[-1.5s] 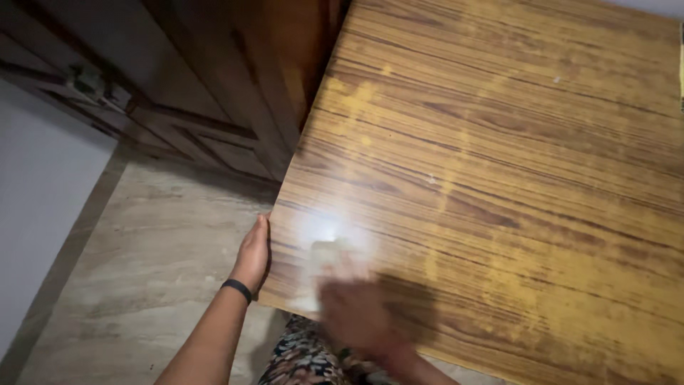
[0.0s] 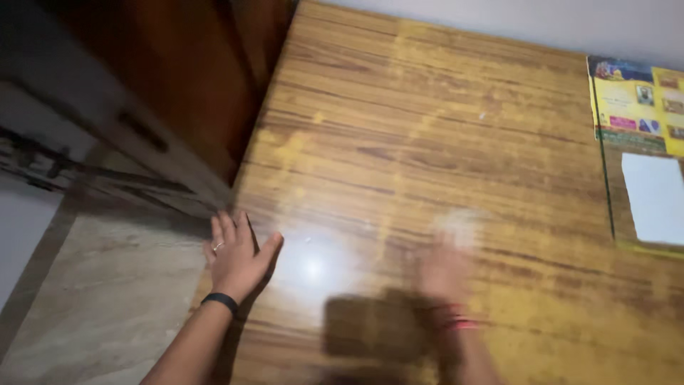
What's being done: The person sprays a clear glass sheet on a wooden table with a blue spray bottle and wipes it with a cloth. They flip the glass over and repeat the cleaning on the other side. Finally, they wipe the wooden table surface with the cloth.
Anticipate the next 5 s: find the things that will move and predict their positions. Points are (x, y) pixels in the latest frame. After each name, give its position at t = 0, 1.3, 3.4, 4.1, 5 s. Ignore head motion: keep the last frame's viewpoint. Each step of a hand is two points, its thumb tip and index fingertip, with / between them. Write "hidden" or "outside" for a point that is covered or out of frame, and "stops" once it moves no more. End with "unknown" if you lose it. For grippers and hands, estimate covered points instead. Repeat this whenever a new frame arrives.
off-white cleaning cloth: (457, 230) (488, 96) (556, 119) (452, 94) (369, 308)
left hand: (278, 235)/(239, 210) (348, 231)/(302, 162) (347, 232)/(309, 162) (350, 235)/(314, 161) (365, 322)/(358, 299)
right hand: (419, 257)/(443, 235) (462, 135)/(470, 103) (528, 161)/(551, 140) (424, 123)/(444, 94) (406, 304)/(397, 295)

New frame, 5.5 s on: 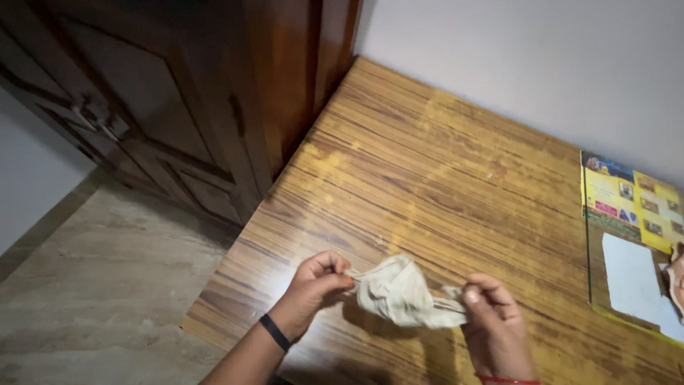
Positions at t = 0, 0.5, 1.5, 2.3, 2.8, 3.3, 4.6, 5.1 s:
off-white cleaning cloth: (401, 294) (419, 320) (431, 265) (469, 147) (438, 102) (396, 88) (374, 242) (449, 115)
left hand: (347, 276)/(338, 273) (405, 332)/(405, 311) (306, 212)/(292, 187) (314, 221)/(310, 189) (321, 225)/(315, 192) (323, 233)/(318, 200) (311, 225)/(304, 192) (309, 227)/(303, 199)
right hand: (466, 296)/(466, 279) (443, 279)/(435, 258) (400, 260)/(415, 232) (447, 143)/(467, 133) (402, 86)/(425, 76) (364, 80)/(372, 64) (363, 184)/(365, 159) (419, 132)/(431, 117)

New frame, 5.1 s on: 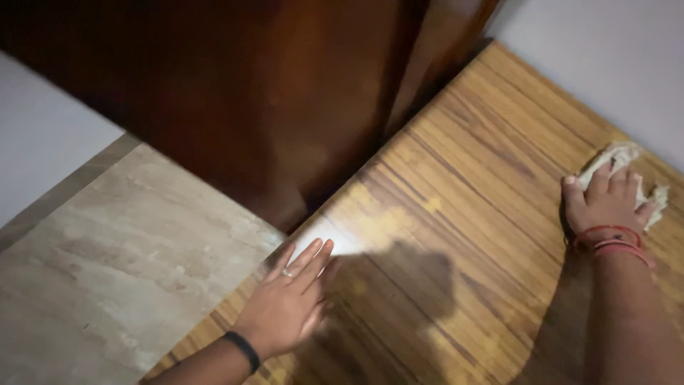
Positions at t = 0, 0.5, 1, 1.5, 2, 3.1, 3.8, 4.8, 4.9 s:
off-white cleaning cloth: (618, 176) (502, 318) (423, 256) outside outside outside outside outside outside
left hand: (323, 305)/(327, 260) (324, 297)/(331, 253) (325, 291)/(329, 253) outside outside outside outside outside/(370, 376) outside/(366, 367)
right hand: (548, 186)/(580, 165) (472, 331)/(474, 310) (393, 265)/(388, 263) outside outside outside outside outside outside

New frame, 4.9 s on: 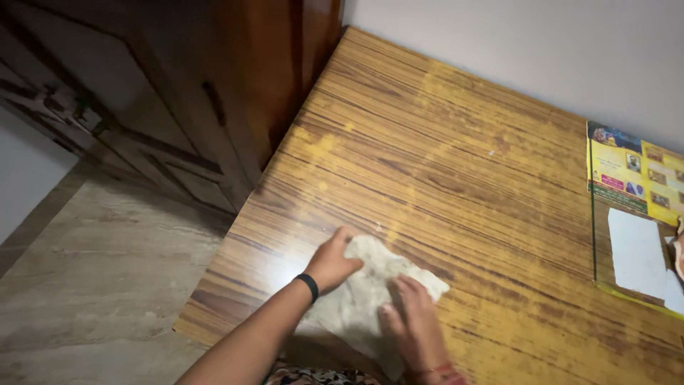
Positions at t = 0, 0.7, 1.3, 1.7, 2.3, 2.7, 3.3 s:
off-white cleaning cloth: (369, 299) (369, 246) (370, 178) (364, 241) (387, 158) (301, 221) (411, 355)
left hand: (361, 260)/(353, 239) (285, 250)/(272, 227) (288, 248)/(282, 217) (288, 247)/(284, 215) (285, 245)/(280, 215) (282, 245)/(267, 212) (229, 296)/(204, 274)
right hand: (383, 310)/(392, 284) (360, 252)/(386, 220) (357, 194)/(366, 169) (346, 275)/(361, 230) (358, 164)/(373, 140) (286, 254)/(283, 219) outside/(389, 349)

